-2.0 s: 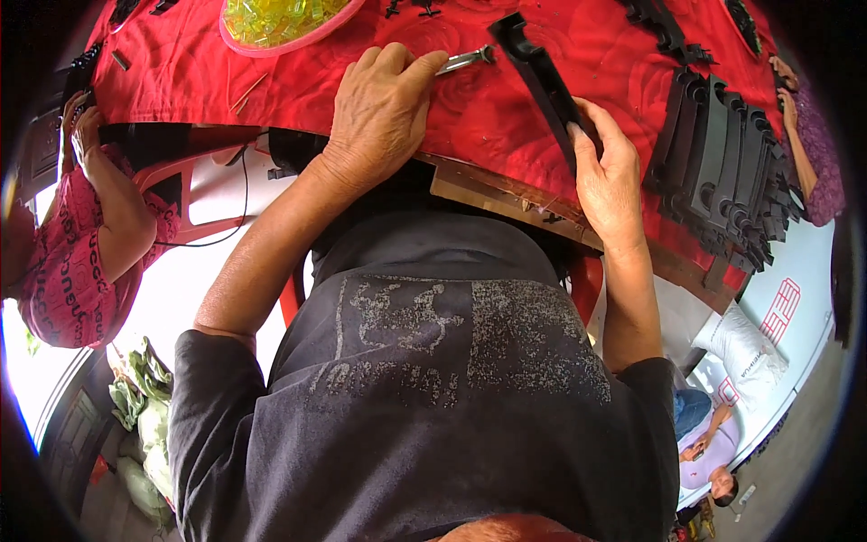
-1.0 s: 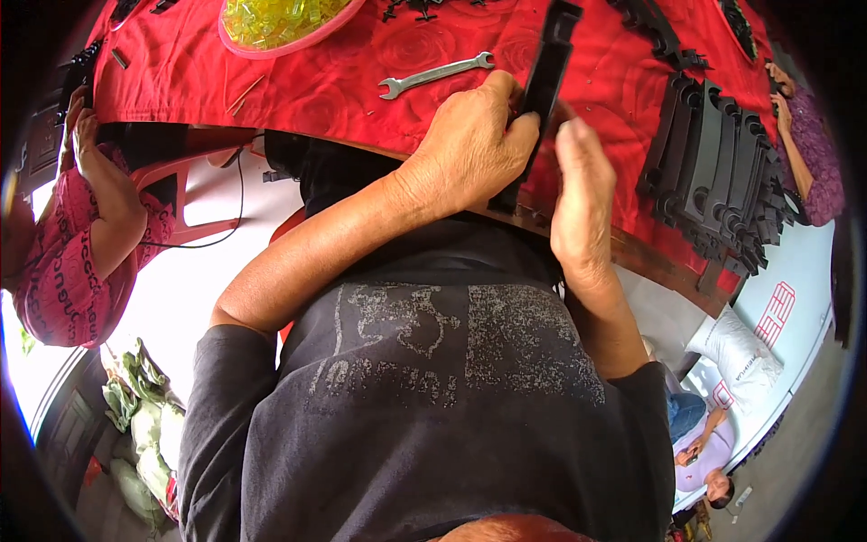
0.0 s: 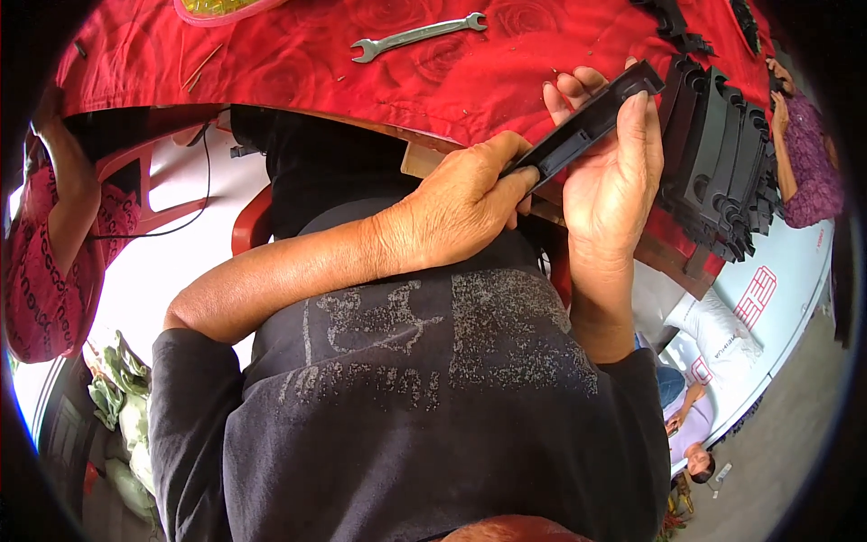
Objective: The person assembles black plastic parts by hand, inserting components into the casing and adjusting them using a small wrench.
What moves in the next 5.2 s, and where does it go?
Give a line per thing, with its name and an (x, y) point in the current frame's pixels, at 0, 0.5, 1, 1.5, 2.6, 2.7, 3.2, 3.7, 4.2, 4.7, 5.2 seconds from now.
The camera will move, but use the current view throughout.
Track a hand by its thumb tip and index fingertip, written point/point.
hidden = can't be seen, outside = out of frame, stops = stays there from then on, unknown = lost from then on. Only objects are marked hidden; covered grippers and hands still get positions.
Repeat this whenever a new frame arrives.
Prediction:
long black plastic casing: (572, 138) (572, 143) (570, 150) (570, 153) (558, 136) stops
left hand: (534, 176)/(524, 183) (539, 179)/(518, 185) (538, 190)/(518, 192) (547, 179)/(534, 182) (561, 151)/(536, 177) (562, 149)/(537, 177) (559, 146)/(541, 156) (551, 149)/(547, 141) (548, 151)/(544, 137) (553, 154)/(540, 102) (546, 161)/(536, 130)
right hand: (647, 100)/(617, 65) (647, 103)/(612, 84) (633, 115)/(602, 72) (637, 117)/(605, 74) (614, 95)/(580, 71) (615, 94)/(581, 74) (603, 98)/(569, 94) (598, 102)/(565, 96) (606, 109)/(563, 97) (604, 109)/(561, 92) (618, 110)/(570, 95)

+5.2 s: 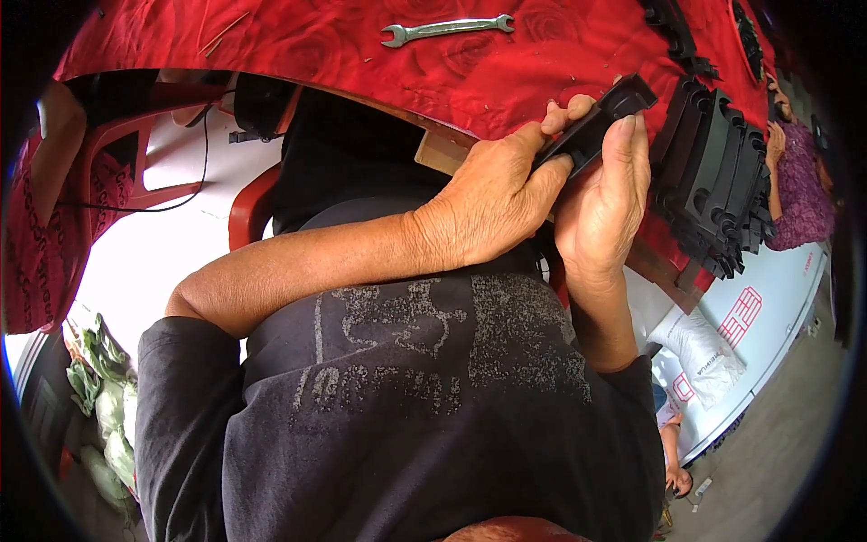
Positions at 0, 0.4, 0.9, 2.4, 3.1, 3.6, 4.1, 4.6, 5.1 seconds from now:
long black plastic casing: (574, 144) (571, 141) (575, 153) (577, 94) (580, 95) stops
left hand: (560, 162)/(549, 133) (560, 157)/(556, 109) (533, 194)/(521, 179) (552, 146)/(521, 123) (486, 48)/(477, 13) (431, 33)/(419, 18) (456, 28)/(447, 23) (626, 49)/(608, 49) (588, 30)/(575, 23)
right hand: (633, 119)/(589, 101) (624, 117)/(584, 101) (641, 116)/(607, 99) (616, 96)/(607, 72) (554, 139)/(588, 104) (594, 127)/(594, 110) (580, 126)/(591, 113) (549, 135)/(576, 110) (548, 136)/(574, 113)

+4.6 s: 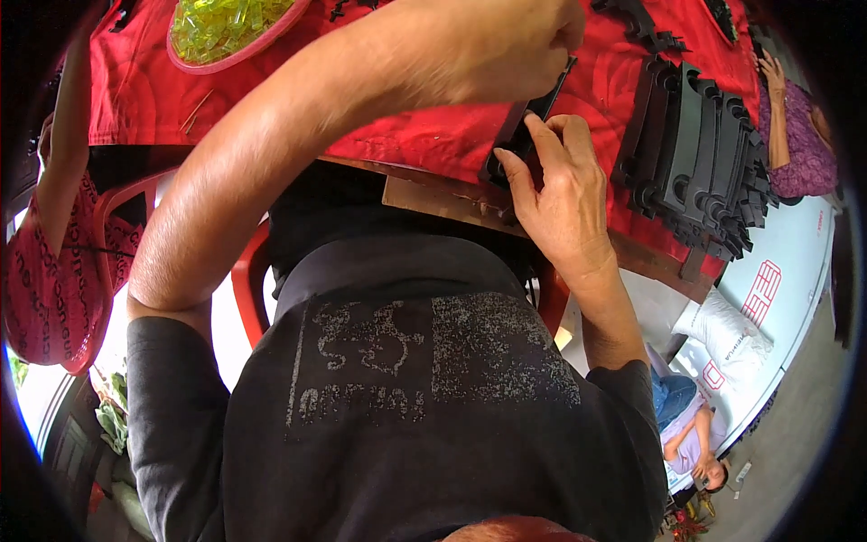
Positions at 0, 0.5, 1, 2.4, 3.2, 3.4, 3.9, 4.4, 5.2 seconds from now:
left hand: (551, 49)/(536, 54) (524, 36)/(512, 31) (538, 28)/(513, 23) (551, 36)/(524, 28) (527, 25)/(516, 18) (523, 23)/(513, 17) (546, 50)/(536, 44) (577, 88)/(566, 70) (551, 40)/(530, 26)
right hand: (508, 153)/(531, 122) (507, 154)/(530, 125) (508, 154)/(538, 115) (509, 153)/(531, 121) (506, 152)/(533, 138) (505, 152)/(531, 140) (503, 154)/(529, 142) (505, 153)/(531, 144) (501, 151)/(522, 124)

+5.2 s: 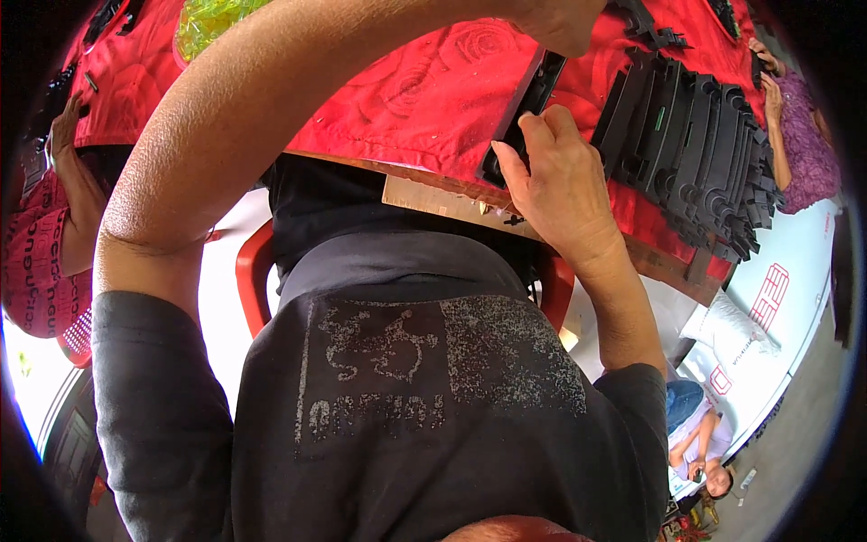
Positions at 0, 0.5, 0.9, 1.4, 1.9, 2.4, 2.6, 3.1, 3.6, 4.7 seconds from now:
left hand: (549, 39)/(529, 26) (526, 33)/(516, 25) (542, 41)/(525, 35) (547, 47)/(534, 36) (547, 57)/(535, 42) (566, 69)/(555, 54) (555, 57)/(541, 43) (552, 78)/(547, 62) (537, 49)/(522, 41) (569, 46)/(544, 40)

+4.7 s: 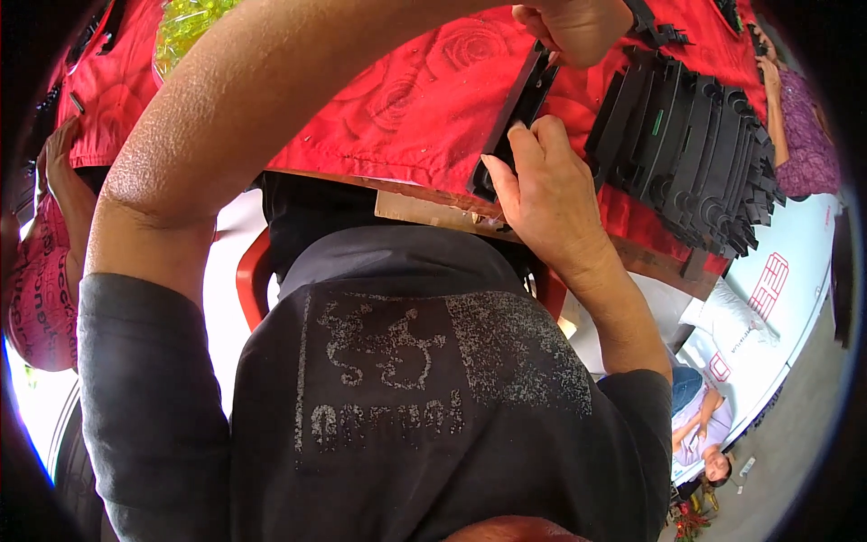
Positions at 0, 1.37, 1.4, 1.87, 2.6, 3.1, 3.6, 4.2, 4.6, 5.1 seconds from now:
long black plastic casing: (516, 115) (516, 109) (516, 109) (520, 108) (486, 127) (470, 149) (477, 163) (480, 171) (487, 171) (496, 156)
left hand: (560, 49)/(534, 43) (375, 91)/(384, 72) (382, 94)/(388, 76) (501, 187)/(471, 132) (420, 137)/(438, 116) (402, 140)/(429, 122) (412, 145)/(442, 127) (437, 122)/(468, 105) (449, 125)/(475, 98) (480, 111)/(517, 74)
right hand: (488, 167)/(513, 145) (509, 153)/(526, 116) (514, 151)/(531, 116) (560, 102)/(567, 78) (519, 150)/(517, 110) (486, 161)/(476, 149) (474, 164)/(465, 168) (478, 174)/(460, 180) (483, 169)/(468, 175) (493, 155)/(471, 157)

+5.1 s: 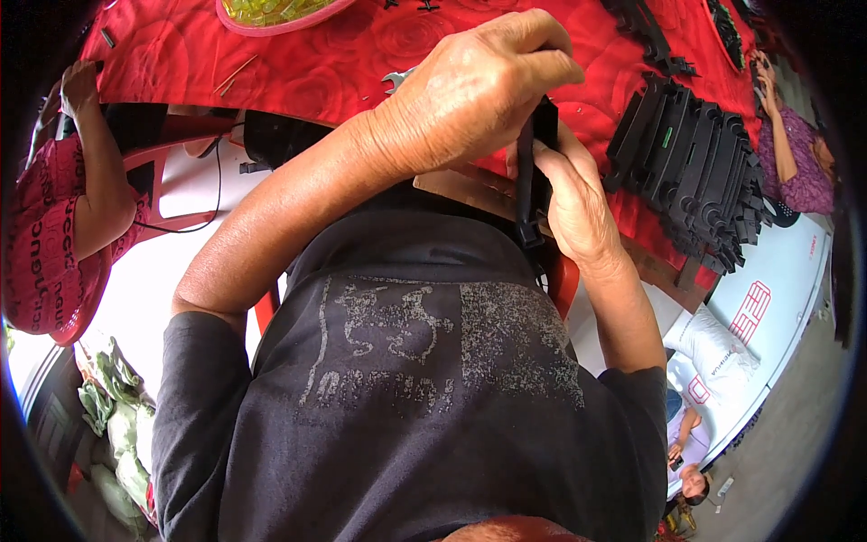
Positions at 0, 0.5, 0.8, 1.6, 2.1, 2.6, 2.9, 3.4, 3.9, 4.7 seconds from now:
long black plastic casing: (539, 142) (564, 114) (566, 121) (562, 126) (573, 130) (569, 132) (565, 137) (643, 154) (742, 220) (740, 208)
left hand: (542, 95)/(580, 69) (538, 163)/(539, 79) (526, 187)/(563, 108) (540, 193)/(568, 107) (545, 197)/(575, 115) (538, 166)/(582, 105) (533, 171)/(573, 113) (554, 159)/(583, 109) (496, 127)/(506, 109) (491, 121)/(503, 111)
right hand: (536, 141)/(514, 142) (596, 109)/(555, 86) (599, 119)/(566, 94) (600, 117)/(573, 112) (609, 121)/(577, 96) (604, 119)/(573, 106) (595, 121)/(565, 111) (697, 146)/(660, 119) (757, 211)/(750, 200) (759, 183)/(765, 181)

